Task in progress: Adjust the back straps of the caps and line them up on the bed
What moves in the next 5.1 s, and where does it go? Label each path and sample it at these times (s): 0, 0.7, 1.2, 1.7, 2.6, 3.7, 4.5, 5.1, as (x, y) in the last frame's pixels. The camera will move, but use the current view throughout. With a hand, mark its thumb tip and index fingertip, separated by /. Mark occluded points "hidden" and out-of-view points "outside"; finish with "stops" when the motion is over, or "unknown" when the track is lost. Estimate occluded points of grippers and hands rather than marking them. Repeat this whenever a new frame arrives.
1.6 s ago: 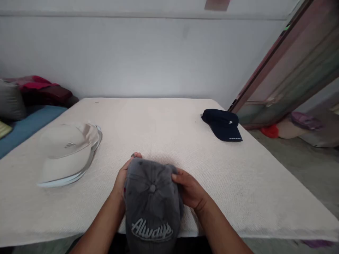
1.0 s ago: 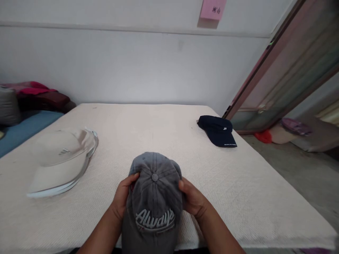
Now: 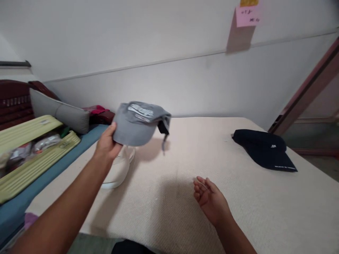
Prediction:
gray "Always" baseball cap: (139, 120) (114, 154) (115, 158) stops
navy baseball cap: (264, 149) (264, 149) (264, 149) (264, 149) (254, 152) (173, 206) (175, 225) (184, 236)
left hand: (116, 125)/(118, 122) (98, 165)/(96, 164) unknown
right hand: (203, 179)/(200, 179) (194, 184)/(193, 184) (200, 188)/(198, 186) (253, 197)/(251, 193) (282, 204)/(276, 202) (201, 189)/(188, 184) (193, 192)/(191, 192) (185, 195)/(180, 187)

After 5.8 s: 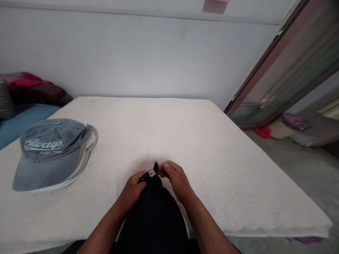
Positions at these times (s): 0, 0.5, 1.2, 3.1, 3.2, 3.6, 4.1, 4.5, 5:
navy baseball cap: (153, 217) (152, 216) (157, 198) hidden (45, 150) stops
left hand: (151, 184)/(157, 175) (142, 180)/(141, 173) (132, 172)/(140, 174) unknown
right hand: (164, 164)/(159, 172) (165, 165)/(165, 172) (178, 157)/(171, 159) (160, 170)/(160, 170) (162, 173)/(161, 173) (161, 181)/(160, 179) (176, 168)/(166, 178) (285, 138)/(207, 176) unknown

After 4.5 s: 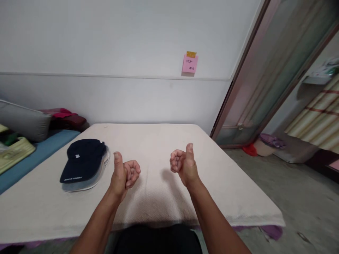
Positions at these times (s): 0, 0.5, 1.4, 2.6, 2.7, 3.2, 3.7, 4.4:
navy baseball cap: (84, 159) (84, 159) (84, 159) (154, 166) (157, 169) (150, 191) (152, 197) (153, 201)
left hand: (116, 154)/(139, 171) (106, 156)/(133, 181) (90, 192)/(89, 192) (151, 179)/(149, 175) (154, 182)/(152, 177) (138, 172)/(142, 176) (143, 198)/(145, 188) (142, 179)/(146, 172)
right hand: (191, 143)/(173, 159) (201, 144)/(178, 166) (160, 187)/(160, 186) (170, 157)/(163, 158) (171, 157)/(165, 157) (164, 182)/(159, 176) (168, 172)/(162, 171) (160, 169)/(157, 174)

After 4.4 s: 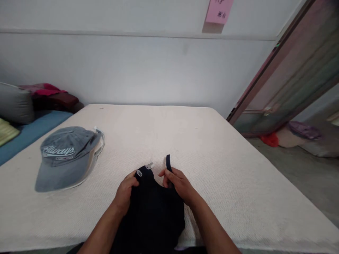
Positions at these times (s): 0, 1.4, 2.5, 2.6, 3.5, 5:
navy baseball cap: (155, 212) (158, 215) (162, 221) stops
left hand: (141, 183)/(146, 173) (153, 176)/(155, 178) (157, 185)/(157, 185) stops
right hand: (166, 170)/(162, 176) (166, 173)/(169, 179) (166, 183)/(168, 187) (166, 185)/(168, 188) (166, 178)/(169, 184) (164, 184)/(167, 185)

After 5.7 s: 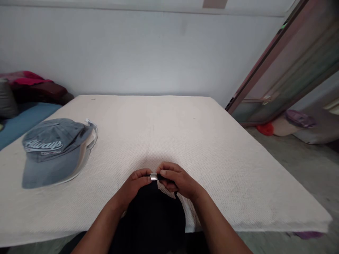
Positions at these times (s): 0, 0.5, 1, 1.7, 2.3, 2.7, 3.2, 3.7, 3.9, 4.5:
left hand: (154, 177)/(154, 178) (155, 179)/(154, 179) (151, 174)/(152, 174) (153, 178)/(154, 178) (153, 177)/(159, 177) (154, 181)/(159, 177) (156, 184)/(156, 179) (155, 186)/(156, 179) (155, 184)/(157, 182) (158, 185)/(163, 183)
right hand: (161, 173)/(159, 175) (159, 176)/(157, 172) (162, 169)/(157, 173) (160, 175)/(157, 173) (163, 177)/(163, 181) (163, 175)/(164, 181) (162, 177)/(163, 183) (161, 180)/(157, 174) (162, 180)/(158, 175) (161, 181)/(157, 177)

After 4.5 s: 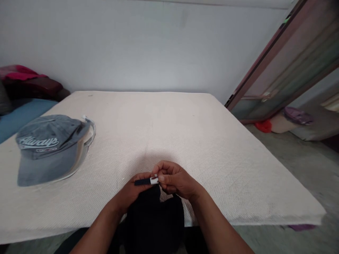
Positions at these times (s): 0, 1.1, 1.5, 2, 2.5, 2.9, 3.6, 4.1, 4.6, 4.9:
navy baseball cap: (156, 219) (157, 217) (152, 208) (150, 188) (138, 166) (199, 124) hidden hidden (221, 127) (221, 127)
left hand: (157, 182)/(162, 179) (155, 176)/(157, 181) (138, 161)/(139, 167) (128, 159)/(134, 154) (107, 154)/(111, 142) (142, 153)/(148, 149) (149, 160)/(151, 157) (142, 159)/(143, 156) (84, 168)/(77, 168) (64, 176)/(59, 178)
right hand: (159, 178)/(156, 174) (160, 175)/(158, 174) (165, 176)/(161, 176) (178, 154)/(171, 156) (180, 177)/(173, 169) (222, 140)/(220, 134) unknown

